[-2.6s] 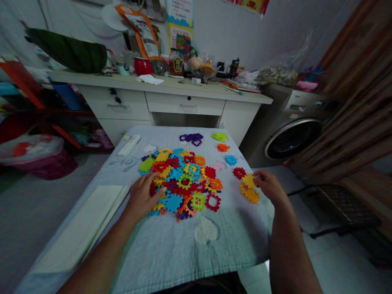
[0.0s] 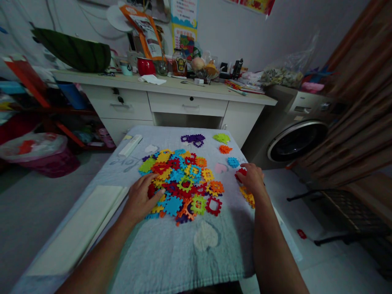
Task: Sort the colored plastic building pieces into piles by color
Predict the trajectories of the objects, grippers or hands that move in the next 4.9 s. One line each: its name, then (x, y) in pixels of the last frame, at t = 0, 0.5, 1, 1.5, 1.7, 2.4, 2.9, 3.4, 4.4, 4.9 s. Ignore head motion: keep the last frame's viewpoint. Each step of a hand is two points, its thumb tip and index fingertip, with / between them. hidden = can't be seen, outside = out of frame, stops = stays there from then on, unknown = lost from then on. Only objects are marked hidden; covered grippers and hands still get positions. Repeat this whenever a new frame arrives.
orange plastic piece: (216, 187) (216, 187) (216, 187) (216, 186) (215, 185) (223, 149) (223, 147) (225, 148) hidden hidden
orange square frame piece: (201, 163) (201, 163) (201, 163) (201, 163) (201, 163) (201, 163) (201, 163) (202, 162) (218, 152) (219, 151)
right hand: (239, 172)/(240, 166) (243, 186)/(249, 167) (237, 177)/(240, 168) (215, 195)/(213, 181) (212, 190)/(213, 177) (222, 152)/(224, 147) (222, 149)/(221, 145) (203, 166)/(203, 160) (219, 155)/(218, 148) (221, 154)/(220, 148)

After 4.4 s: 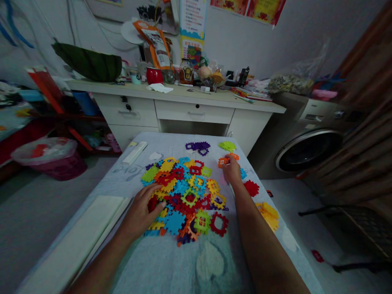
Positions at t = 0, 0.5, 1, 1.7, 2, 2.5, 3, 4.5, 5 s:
small lime green piece: (206, 171) (206, 171) (206, 171) (206, 171) (206, 171) (208, 173) hidden (229, 146) (229, 147)
red square frame piece: (195, 170) (195, 170) (195, 170) (195, 170) (195, 170) (204, 164) hidden (212, 166) (212, 165)
right hand: (225, 165)/(224, 157) (227, 164)/(226, 157) (223, 166)/(220, 161) (228, 168)/(227, 158) (213, 172)/(210, 166) (212, 173)/(211, 169) unknown

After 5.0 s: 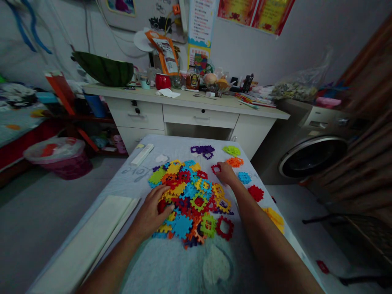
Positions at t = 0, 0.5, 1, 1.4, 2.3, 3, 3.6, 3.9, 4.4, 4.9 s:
red square frame piece: (216, 169) (235, 175) (259, 188) (256, 191) stops
yellow window piece: (218, 190) (218, 190) (218, 190) (218, 190) (220, 188) (270, 204) (270, 217) (269, 218) (271, 219) hidden
yellow arch frame piece: (224, 204) (224, 204) (224, 204) (224, 204) (224, 204) (224, 204) (224, 204) (224, 204) (225, 203) (256, 205)
light blue square frame piece: hidden hidden hidden hidden (170, 215) (173, 210) (173, 210) (173, 210) (173, 210) (171, 206)
left hand: (171, 204)/(170, 189) (172, 204)/(170, 189) (171, 205)/(169, 189) (172, 206)/(169, 190) (175, 227)/(174, 193) (177, 214)/(173, 191) (177, 218)/(174, 191) (177, 223)/(173, 192) (177, 218)/(173, 191) (176, 208)/(172, 193)
right hand: (218, 173)/(217, 165) (239, 174)/(238, 168) (263, 185)/(261, 184) (261, 183)/(259, 179) (221, 195)/(221, 182) (275, 204)/(274, 199) (275, 219)/(269, 210) (270, 214)/(265, 205) (225, 210)/(223, 198) (253, 209)/(253, 199)

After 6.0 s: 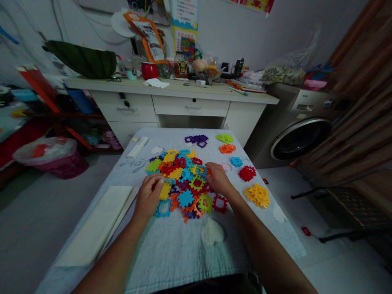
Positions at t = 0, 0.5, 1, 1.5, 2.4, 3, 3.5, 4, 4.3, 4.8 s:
light blue plastic piece: (203, 171) (210, 166) (237, 159) (236, 160) (236, 160) (236, 160) hidden hidden hidden hidden
light blue frame piece: hidden hidden hidden hidden hidden (213, 157) (240, 157) (235, 159) stops
lime green square frame piece: (197, 183) (197, 183) (197, 183) (197, 183) (197, 183) (197, 183) (197, 183) (197, 183) (197, 183) (201, 176)
light blue square frame piece: (168, 181) (165, 176) (165, 177) (165, 178) (164, 174) (168, 177) (175, 177) stops
left hand: (163, 180)/(164, 179) (157, 178)/(159, 177) (160, 180)/(158, 177) (162, 182)/(159, 176) (163, 181)/(159, 172) (171, 188)/(161, 171) (181, 208)/(175, 177) (180, 213)/(178, 179) (180, 211)/(178, 179) (183, 209)/(178, 179)
right hand: (208, 177)/(203, 169) (212, 172)/(214, 165) (238, 160)/(239, 158) (214, 169)/(210, 165) (188, 186)/(182, 179) (215, 165)/(213, 161) (243, 162)/(241, 159) (237, 163)/(234, 160) (226, 168)/(223, 166) (209, 174)/(209, 173)

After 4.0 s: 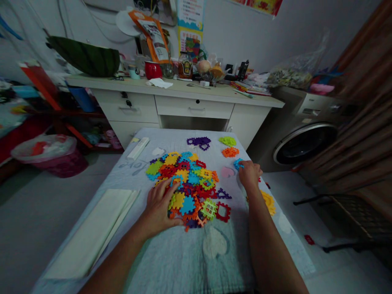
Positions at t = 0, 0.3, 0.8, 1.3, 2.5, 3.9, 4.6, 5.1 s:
lime green square frame piece: (207, 183) (207, 183) (207, 183) (206, 176) (216, 158) (226, 140) (228, 140) hidden
small yellow frame piece: (206, 174) (206, 174) (206, 174) (206, 174) (206, 174) (206, 174) (205, 169) (215, 163)
left hand: (181, 221)/(179, 184) (180, 218)/(179, 184) (184, 216)/(180, 184) (183, 208)/(178, 182) (172, 190)/(167, 178) (171, 191)/(168, 178) (171, 189)/(168, 178) (170, 188)/(168, 180)
right hand: (241, 168)/(238, 164) (229, 172)/(226, 170) (212, 179)/(212, 178) (211, 178)/(210, 180) (221, 159)/(222, 159) (228, 140)/(228, 138) (209, 176)/(208, 169) (213, 168)/(214, 162)

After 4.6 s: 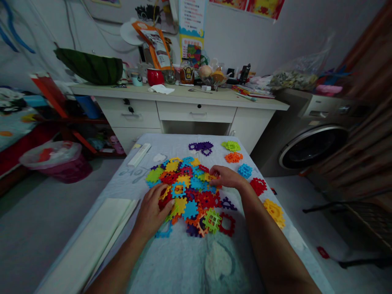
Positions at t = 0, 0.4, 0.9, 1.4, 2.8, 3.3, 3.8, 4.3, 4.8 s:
small yellow frame piece: (208, 177) (217, 170) (266, 194) (262, 210) (269, 213) hidden hidden hidden hidden
orange triangular piece: (216, 182) (216, 182) (216, 182) (216, 182) (216, 182) (216, 182) (216, 180) (219, 178) (229, 157)
light blue square frame piece: (178, 190) (178, 190) (178, 190) (178, 190) (166, 194) (166, 193) (170, 198) stops
left hand: (172, 199)/(168, 187) (170, 197)/(169, 189) (172, 199)/(170, 189) (164, 196)/(168, 189) (167, 198)/(165, 186) (165, 195)/(162, 183) (167, 199)/(163, 185) (172, 201)/(169, 187) (172, 200)/(169, 187)
right hand: (211, 184)/(211, 177) (215, 175)/(217, 168) (263, 200)/(259, 187) (256, 208)/(253, 195) (209, 208)/(197, 202) (222, 193)/(215, 188) (223, 188)/(217, 182) (226, 182)/(222, 178) (236, 156)/(231, 154)

